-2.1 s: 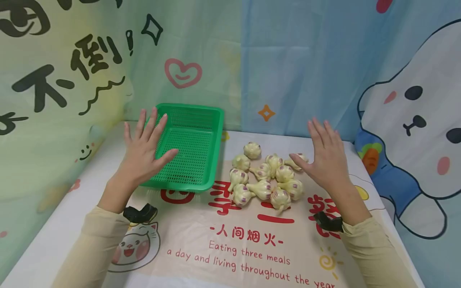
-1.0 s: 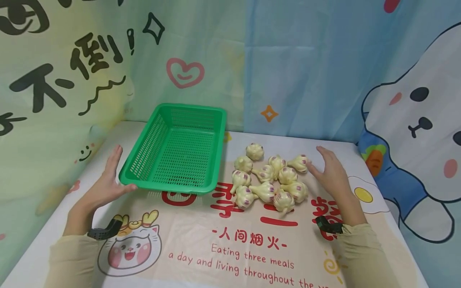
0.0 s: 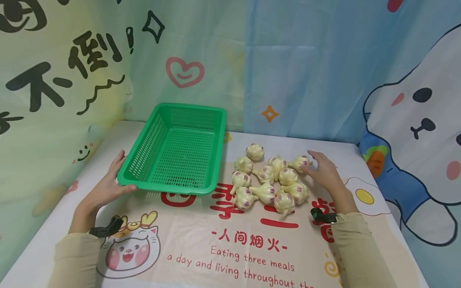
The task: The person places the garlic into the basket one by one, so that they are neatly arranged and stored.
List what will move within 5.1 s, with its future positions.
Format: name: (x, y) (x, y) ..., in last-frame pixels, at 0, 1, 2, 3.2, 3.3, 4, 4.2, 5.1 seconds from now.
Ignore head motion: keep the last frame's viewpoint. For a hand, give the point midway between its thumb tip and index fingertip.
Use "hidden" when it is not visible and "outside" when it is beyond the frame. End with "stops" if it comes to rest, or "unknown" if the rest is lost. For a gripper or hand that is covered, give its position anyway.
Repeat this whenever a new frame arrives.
white garlic bulb with purple streaks: (302, 164) (302, 164) (302, 164) (304, 160) (304, 160) (302, 152) (298, 150) (280, 147)
right hand: (307, 159) (305, 161) (307, 161) (307, 159) (307, 158) (306, 150) (303, 148) (285, 146)

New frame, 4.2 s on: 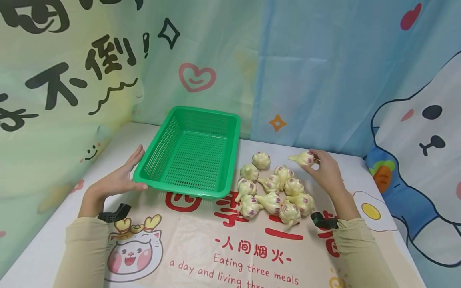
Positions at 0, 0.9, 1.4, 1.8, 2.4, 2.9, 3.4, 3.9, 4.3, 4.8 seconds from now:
white garlic bulb with purple streaks: (305, 159) (287, 156) (276, 155) (267, 156) (252, 156) (239, 152) (230, 152) (223, 151) (219, 148) (214, 144)
right hand: (310, 158) (292, 155) (281, 155) (273, 156) (258, 155) (246, 151) (235, 150) (228, 149) (224, 146) (219, 143)

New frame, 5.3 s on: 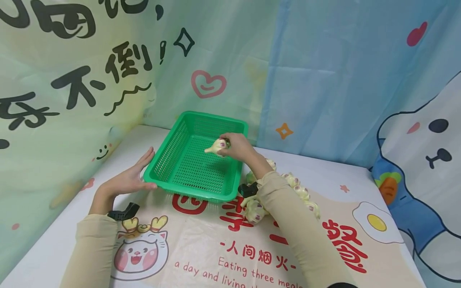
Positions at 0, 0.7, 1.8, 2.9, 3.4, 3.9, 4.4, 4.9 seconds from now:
white garlic bulb with purple streaks: (219, 147) (216, 148) (209, 157) (208, 159) (208, 160) stops
right hand: (225, 144) (221, 144) (215, 153) (213, 155) (212, 153) (215, 150) (223, 144) (244, 147)

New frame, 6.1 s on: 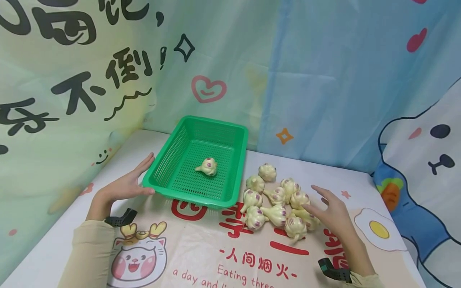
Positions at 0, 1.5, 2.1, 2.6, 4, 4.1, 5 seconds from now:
white garlic bulb with purple streaks: (310, 218) (316, 216) (316, 214) (315, 213) (315, 211) (316, 210) (315, 199)
right hand: (310, 193) (321, 212) (314, 213) (313, 214) (316, 212) (317, 211) (317, 201)

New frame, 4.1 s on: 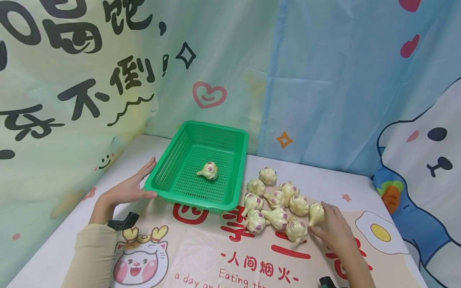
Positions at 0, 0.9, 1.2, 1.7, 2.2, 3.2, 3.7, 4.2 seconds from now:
white garlic bulb with purple streaks: (316, 213) (316, 202) (311, 197) (294, 188) (277, 177) (256, 169) (240, 167) (228, 166)
right hand: (317, 214) (317, 204) (314, 198) (299, 189) (283, 179) (261, 172) (247, 171) (236, 169)

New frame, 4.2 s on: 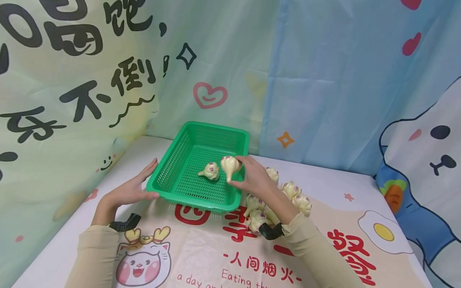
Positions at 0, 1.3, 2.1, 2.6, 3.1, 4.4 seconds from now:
white garlic bulb with purple streaks: (230, 166) (223, 156) (219, 163) (221, 167) (225, 170) (225, 170)
right hand: (238, 169) (230, 157) (227, 165) (228, 169) (228, 161) (277, 166)

